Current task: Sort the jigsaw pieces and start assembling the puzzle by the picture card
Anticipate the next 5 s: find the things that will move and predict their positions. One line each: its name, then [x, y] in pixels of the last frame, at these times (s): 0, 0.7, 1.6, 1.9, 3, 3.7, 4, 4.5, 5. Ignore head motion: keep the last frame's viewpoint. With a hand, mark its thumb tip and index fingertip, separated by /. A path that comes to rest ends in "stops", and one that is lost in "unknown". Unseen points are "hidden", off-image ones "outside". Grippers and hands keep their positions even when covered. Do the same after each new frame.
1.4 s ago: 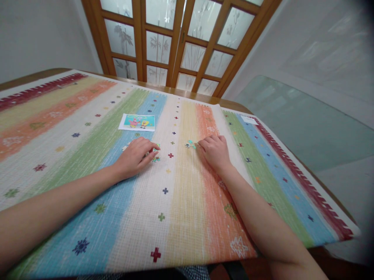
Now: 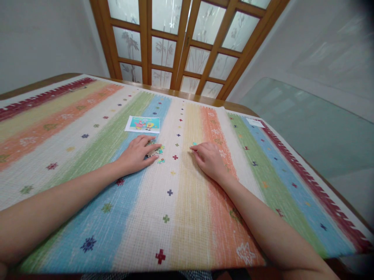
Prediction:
turquoise jigsaw piece: hidden hidden [167, 160] [169, 162] [199, 142] stops
left hand: [157, 156]/[160, 147] [158, 157]/[156, 154] [168, 158]/[166, 164] [168, 160]/[165, 168] [167, 162]/[159, 165] [165, 159]/[160, 165] [164, 157]/[163, 164] [159, 156]/[162, 151] [159, 157]/[158, 152]
right hand: [194, 153]/[191, 151] [194, 153]/[190, 152] [171, 166]/[172, 167] [171, 164]/[171, 167] [203, 141]/[205, 144] [169, 164]/[166, 164] [172, 162]/[169, 163] stops

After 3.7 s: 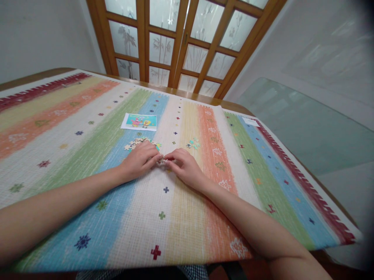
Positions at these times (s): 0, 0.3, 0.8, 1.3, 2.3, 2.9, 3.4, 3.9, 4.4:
turquoise jigsaw piece: hidden hidden hidden hidden hidden [160, 154] [164, 158] [192, 141] [200, 142]
left hand: [162, 156]/[156, 162] [160, 154]/[159, 162] [156, 154]/[158, 148] [156, 155]/[155, 150] [155, 151]/[152, 152] [161, 149]/[157, 155] [164, 154]/[160, 160] [160, 150]/[156, 157] [159, 148]/[157, 155]
right hand: [165, 162]/[163, 162] [168, 159]/[166, 160] [170, 162]/[168, 161] [169, 162]/[165, 160] [169, 162]/[165, 160] [163, 161]/[164, 160] [164, 162]/[165, 161] [197, 141]/[193, 141] [207, 144]/[203, 145]

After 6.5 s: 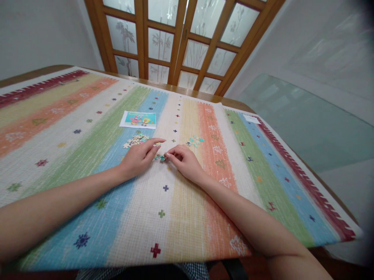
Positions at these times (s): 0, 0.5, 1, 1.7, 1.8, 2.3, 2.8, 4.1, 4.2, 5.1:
turquoise jigsaw piece: hidden hidden hidden hidden hidden hidden hidden [171, 149] [178, 146] [201, 140]
left hand: [159, 147]/[164, 142] [160, 146]/[166, 143] [161, 149]/[167, 141] [146, 135]/[154, 130] [140, 131]/[148, 126] [151, 148]/[148, 142] [150, 144]/[147, 144] [161, 153]/[159, 157] [159, 152]/[158, 155] [147, 137]/[146, 141]
right hand: [165, 155]/[166, 159] [158, 168]/[153, 161] [159, 165]/[157, 163] [165, 163]/[164, 164] [168, 159]/[168, 160] [172, 155]/[171, 155] [173, 155]/[170, 156] [174, 149]/[173, 156] [183, 145]/[182, 152] [204, 137]/[205, 145]

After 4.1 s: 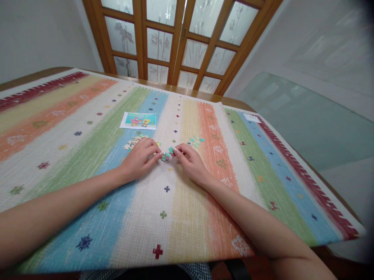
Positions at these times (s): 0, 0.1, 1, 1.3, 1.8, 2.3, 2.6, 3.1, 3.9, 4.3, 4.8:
turquoise jigsaw piece: [171, 150] [179, 146] [202, 140] [202, 140] [202, 140] [202, 140] [202, 140] [202, 140] hidden hidden hidden
blue-green jigsaw piece: hidden hidden hidden hidden hidden [158, 146] [166, 153] [173, 154] [204, 146] stops
left hand: [162, 154]/[160, 158] [160, 153]/[159, 156] [147, 138]/[146, 142] [147, 139]/[146, 141] [155, 155]/[154, 151] [158, 147]/[153, 149] [166, 152]/[163, 158] [159, 150]/[158, 153] [155, 147]/[154, 151] [151, 142]/[150, 145] [145, 139]/[144, 139]
right hand: [174, 150]/[173, 156] [183, 145]/[182, 152] [204, 137]/[205, 145] [177, 161]/[183, 166] [177, 162]/[181, 165] [176, 158]/[180, 164] [170, 154]/[170, 161] [176, 152]/[181, 159] [209, 141]/[209, 145] [208, 142]/[210, 146] [209, 139]/[210, 145]

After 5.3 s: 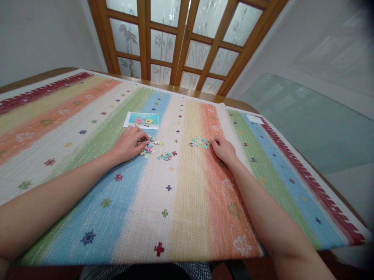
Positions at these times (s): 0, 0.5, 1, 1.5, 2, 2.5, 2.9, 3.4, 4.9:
turquoise jigsaw piece: hidden hidden hidden hidden hidden [161, 158] [165, 156] [204, 138] [205, 136]
left hand: [148, 143]/[148, 141] [150, 148]/[151, 144] [151, 151]/[152, 148] [149, 162]/[148, 153] [153, 145]/[148, 149] [162, 153]/[157, 158] [164, 155]/[159, 159] [159, 148]/[160, 151] [149, 153]/[141, 150]
right hand: [211, 140]/[212, 145] [211, 140]/[212, 145] [211, 140]/[211, 145] [211, 140]/[212, 145] [215, 135]/[214, 138] [164, 161]/[163, 161] [166, 160]/[164, 161] [207, 137]/[205, 138] [209, 138]/[206, 136]

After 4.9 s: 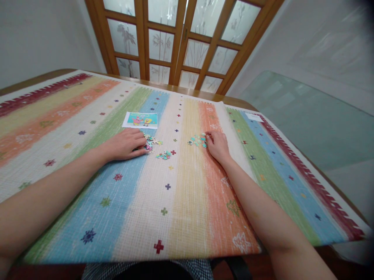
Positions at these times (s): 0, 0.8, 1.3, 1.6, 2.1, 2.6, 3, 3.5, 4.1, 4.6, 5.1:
turquoise jigsaw piece with dark mark: hidden [161, 155] [163, 157] [194, 133] [208, 139] stops
left hand: [148, 153]/[140, 150] [162, 150]/[155, 158] [164, 153]/[157, 161] [158, 147]/[155, 156] [154, 143]/[152, 152] [141, 129]/[141, 138] [143, 138]/[143, 137] [141, 141]/[139, 142] [144, 149]/[135, 147] [144, 146]/[135, 147] [143, 143]/[134, 146]
right hand: [208, 137]/[205, 135] [165, 157]/[163, 159] [164, 157]/[164, 161] [196, 133]/[194, 136] [209, 137]/[210, 142] [210, 139]/[215, 138] [216, 134]/[216, 135] stops

